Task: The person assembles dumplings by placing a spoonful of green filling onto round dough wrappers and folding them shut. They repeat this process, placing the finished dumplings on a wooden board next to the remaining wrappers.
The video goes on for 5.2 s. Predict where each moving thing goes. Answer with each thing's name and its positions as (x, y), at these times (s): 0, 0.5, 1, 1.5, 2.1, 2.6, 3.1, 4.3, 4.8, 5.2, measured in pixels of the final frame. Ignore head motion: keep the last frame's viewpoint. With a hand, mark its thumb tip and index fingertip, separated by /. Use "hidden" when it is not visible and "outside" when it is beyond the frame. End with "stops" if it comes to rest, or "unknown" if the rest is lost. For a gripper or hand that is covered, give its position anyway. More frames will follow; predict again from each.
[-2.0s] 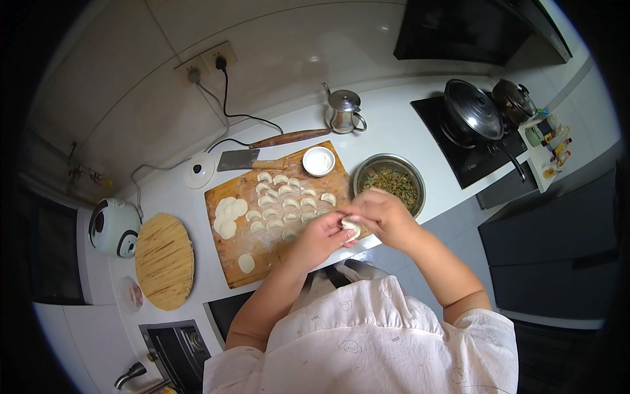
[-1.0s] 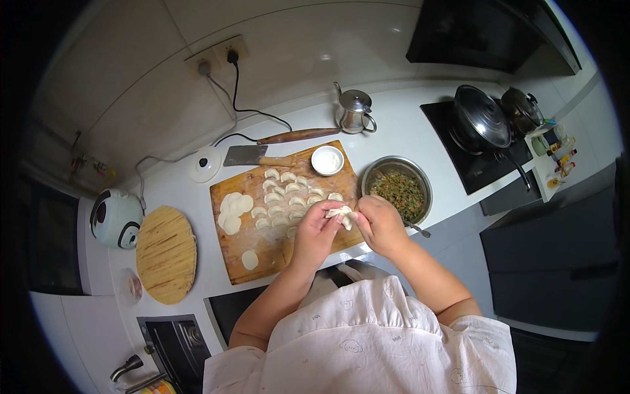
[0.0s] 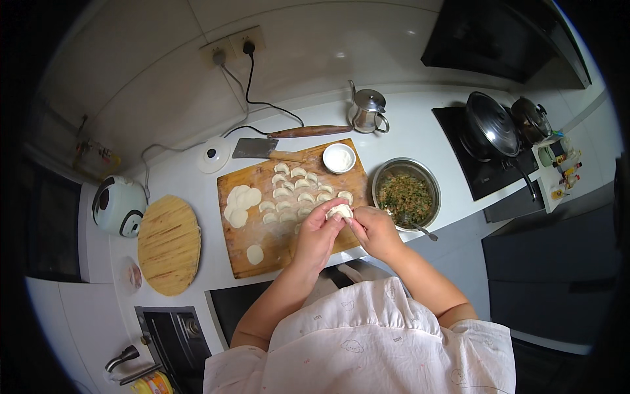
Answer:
folded white dumpling: (340, 212) (310, 238) (297, 242) (286, 232) (301, 228) stops
round dough wrapper: (255, 254) (255, 254) (255, 254) (257, 254) (261, 237) (322, 220) (355, 224) (375, 230) (367, 232) (365, 233)
metal spoon: (421, 229) (421, 229) (421, 229) (421, 229) (421, 229) (421, 230) (418, 213) (419, 224) (414, 224) (413, 213)
left hand: (338, 211)/(343, 199) (300, 228)/(309, 227) (272, 243)/(283, 241) (253, 252)/(248, 248) (254, 234)/(254, 228) (312, 211)/(314, 207) (339, 213)/(347, 211) (365, 220)/(368, 217) (359, 224)/(362, 220) (355, 223)/(359, 221)
right hand: (348, 224)/(357, 223) (311, 237)/(307, 231) (297, 244)/(290, 236) (288, 232)/(282, 227) (358, 215)/(355, 208) (424, 241)/(430, 227) (424, 216)/(422, 212) (423, 227)/(420, 224) (422, 223)/(417, 223) (424, 212)/(418, 213)

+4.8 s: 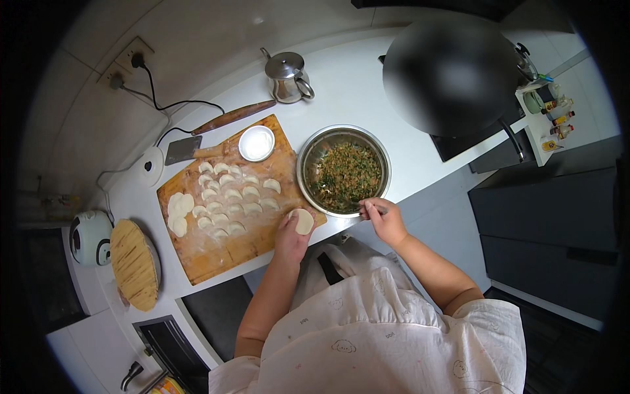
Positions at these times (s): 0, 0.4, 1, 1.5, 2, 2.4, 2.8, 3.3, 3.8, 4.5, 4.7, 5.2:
round dough wrapper: (302, 222) (300, 224) (300, 225) (297, 222) (295, 222) (293, 219) (292, 215) (295, 207) (334, 181) (341, 182) (340, 181) (330, 174)
metal spoon: (358, 205) (358, 190) (350, 204) (348, 196) (335, 212) (343, 198) (340, 186) (344, 180) (366, 192) (361, 202) (361, 201) (369, 197)
left hand: (295, 212)/(299, 207) (289, 213)/(295, 209) (289, 216)/(296, 210) (287, 216)/(294, 207) (285, 217)/(292, 208) (282, 214)/(290, 206) (281, 209)/(288, 201) (284, 202)/(292, 193) (315, 169)/(332, 164) (315, 167)/(340, 164) (313, 166)/(339, 164) (301, 163)/(331, 158)
right hand: (367, 204)/(361, 204) (370, 189)/(364, 190) (356, 204)/(351, 202) (358, 195)/(350, 195) (341, 217)/(339, 212) (351, 196)/(344, 195) (350, 185)/(342, 182) (358, 182)/(349, 176) (377, 201)/(370, 193) (373, 225)/(366, 215) (373, 225)/(368, 215) (382, 219)/(377, 210)

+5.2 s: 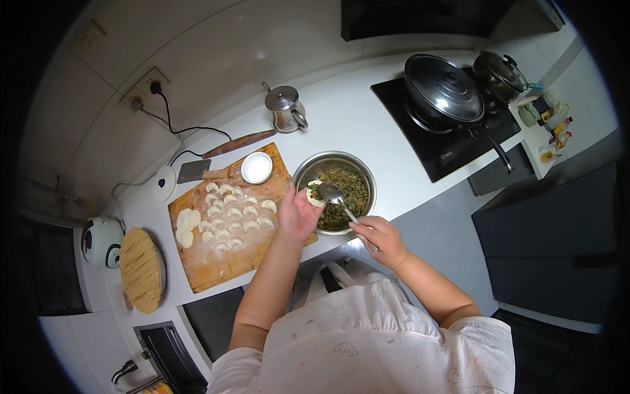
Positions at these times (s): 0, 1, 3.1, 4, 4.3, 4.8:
round dough wrapper: (316, 194) (316, 199) (286, 216) (306, 205) (302, 201) (306, 211)
metal spoon: (350, 214) (337, 220) (348, 215) (325, 219) (322, 224) (342, 216)
left hand: (291, 185)/(318, 180) (289, 188)/(317, 185) (260, 211)/(284, 205) (280, 198)/(306, 193) (275, 196)/(301, 188) (280, 195)/(310, 196)
right hand: (362, 234)/(354, 224) (354, 239)/(343, 230) (363, 212)/(354, 212) (336, 236)/(328, 225) (336, 241)/(329, 231) (361, 219)/(352, 218)

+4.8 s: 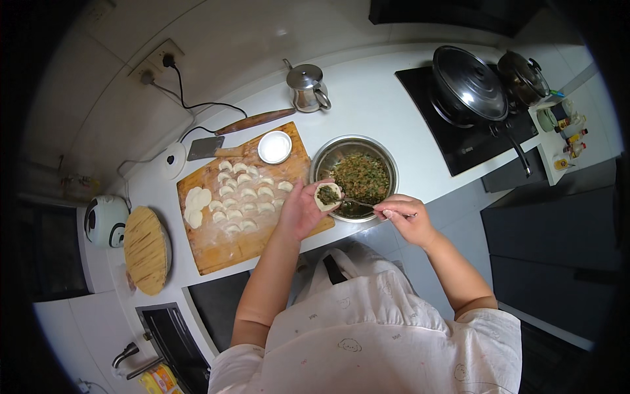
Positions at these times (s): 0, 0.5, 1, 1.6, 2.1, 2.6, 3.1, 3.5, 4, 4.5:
round dough wrapper: (328, 196) (315, 197) (296, 197) (272, 200) (262, 214) (257, 221) (259, 228) (264, 230) (266, 234) (264, 236)
metal spoon: (371, 206) (361, 206) (352, 205) (357, 224) (314, 261) stops
left hand: (301, 178)/(333, 181) (290, 178)/(320, 182) (277, 183)/(301, 183) (278, 214)/(275, 180) (262, 224)/(263, 197) (254, 223)/(257, 206) (258, 229)/(263, 210) (261, 233)/(265, 218) (262, 234)/(266, 220) (258, 239)/(269, 217)
right hand: (387, 210)/(377, 208) (378, 208)/(370, 206) (369, 208)/(363, 204) (377, 228)/(365, 217) (272, 226)/(272, 203) (273, 233)/(272, 217) (278, 236)/(276, 229) (282, 232)/(279, 225) (278, 237)/(276, 225) (279, 238)/(277, 227)

